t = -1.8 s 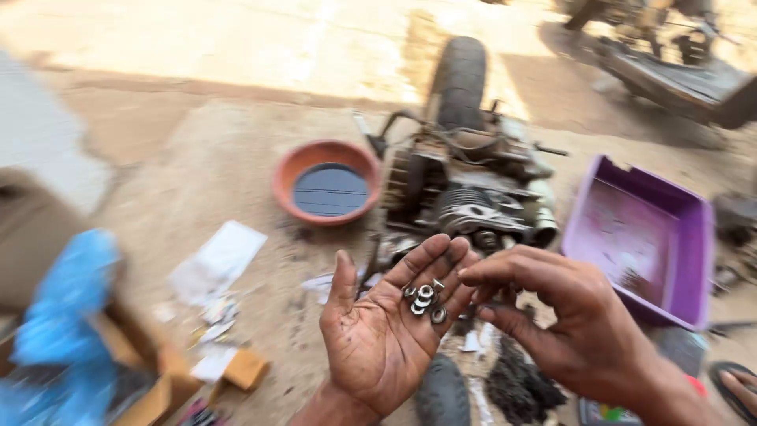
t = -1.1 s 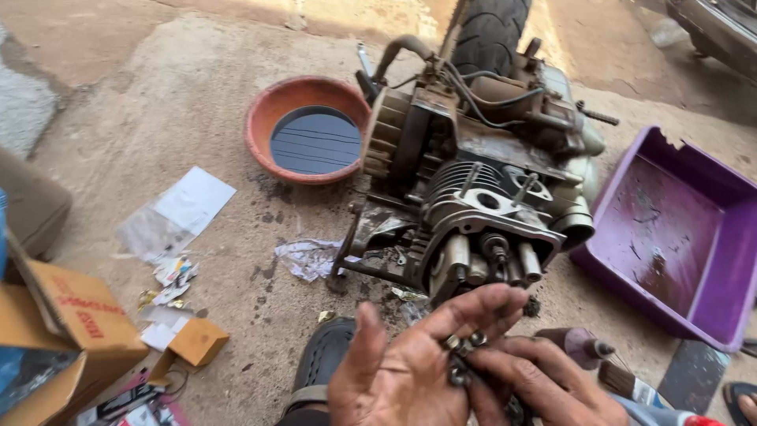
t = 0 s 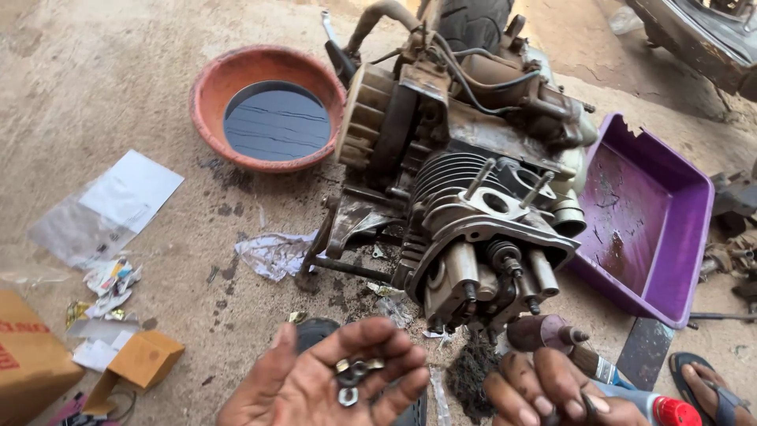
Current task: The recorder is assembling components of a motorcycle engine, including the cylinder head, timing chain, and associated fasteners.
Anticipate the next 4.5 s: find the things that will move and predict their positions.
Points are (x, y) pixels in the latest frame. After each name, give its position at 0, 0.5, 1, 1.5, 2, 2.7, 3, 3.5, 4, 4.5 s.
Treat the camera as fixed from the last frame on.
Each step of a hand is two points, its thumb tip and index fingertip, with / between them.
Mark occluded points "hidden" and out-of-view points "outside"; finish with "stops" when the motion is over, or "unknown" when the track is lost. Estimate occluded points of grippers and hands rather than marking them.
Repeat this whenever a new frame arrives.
handful of metal nuts and washers: (352, 376) (369, 367) (365, 362) (360, 354) (361, 337) (363, 350) (363, 358) outside outside (393, 383)
small steel washer: (587, 405) (549, 321) (533, 308) (509, 354) (494, 380) hidden hidden hidden hidden hidden
left hand: (287, 321)/(389, 327) (298, 313)/(391, 318) (291, 314)/(382, 319) (288, 309)/(378, 317) (289, 293)/(373, 301) (300, 302)/(377, 315) (315, 308)/(385, 325) (243, 363)/(405, 405) (297, 382)/(461, 418) (328, 318)/(427, 334)
right hand: (594, 395)/(574, 402) (548, 319)/(565, 331) (525, 317)/(545, 320) (571, 360)/(567, 343) (540, 371)/(507, 368) (499, 346)/(525, 345) (482, 330)/(498, 329) outside outside (415, 394)/(414, 385)

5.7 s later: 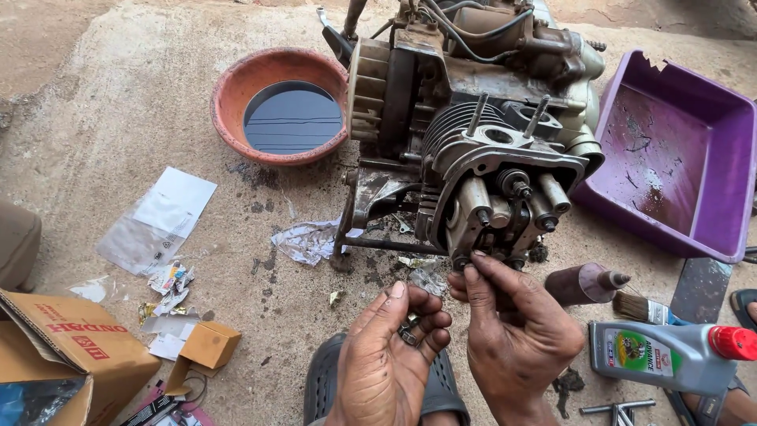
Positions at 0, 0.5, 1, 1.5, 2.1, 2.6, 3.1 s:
metal hex nut: hidden hidden (428, 349) (435, 333) (454, 337) hidden hidden
left hand: (390, 291)/(419, 296) (351, 281)/(422, 286) (335, 293)/(435, 279) (335, 296)/(425, 282) (335, 292)/(428, 285) (412, 318)/(461, 299) (496, 381)/(479, 330)
right hand: (472, 271)/(480, 255) (463, 269)/(477, 255) (438, 335)/(439, 311) (436, 342)/(438, 322) (454, 343)/(464, 323) (482, 306)/(425, 312) (494, 324)/(471, 314)

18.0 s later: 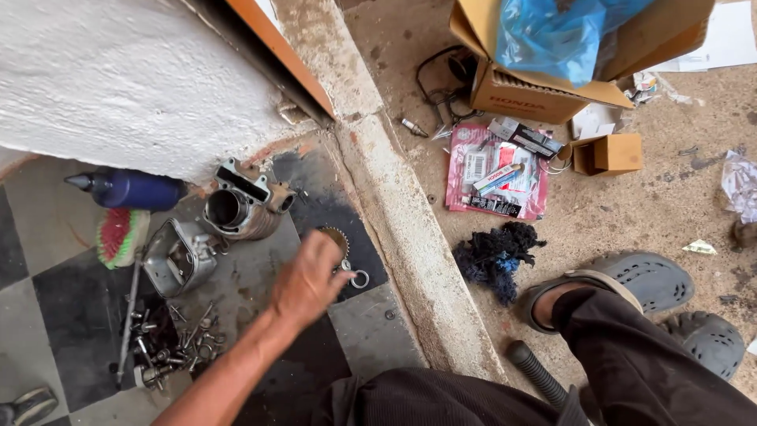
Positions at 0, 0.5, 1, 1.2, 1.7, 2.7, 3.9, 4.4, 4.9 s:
left hand: (353, 284)/(334, 257) (384, 321)/(399, 308) outside outside outside outside outside outside outside

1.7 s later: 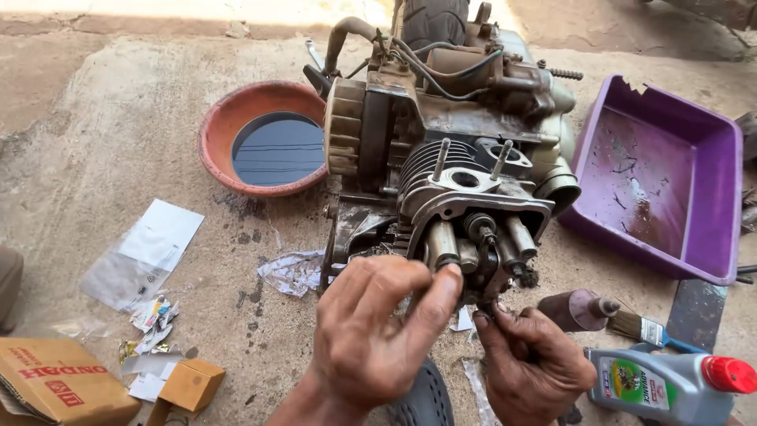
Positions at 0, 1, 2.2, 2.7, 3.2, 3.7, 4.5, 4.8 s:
handful of metal nuts and washers: hidden (419, 396) (404, 395) (403, 392) (399, 390) (410, 359) hidden hidden
metal hex nut: hidden hidden (527, 296) (528, 281) (528, 281) (528, 281) hidden hidden
left hand: (445, 277)/(441, 270) (395, 355)/(443, 357) (386, 348)/(432, 351) (384, 343)/(427, 352) (384, 340)/(423, 354) (373, 302)/(439, 319) (463, 276)/(456, 317) (465, 290)/(457, 332)
right hand: (483, 315)/(494, 320) (438, 402)/(451, 348) (525, 288)/(546, 292) (495, 291)/(544, 284) (500, 304)/(559, 276) (526, 282)/(535, 299) (504, 337)/(509, 308) (509, 320)/(506, 308)

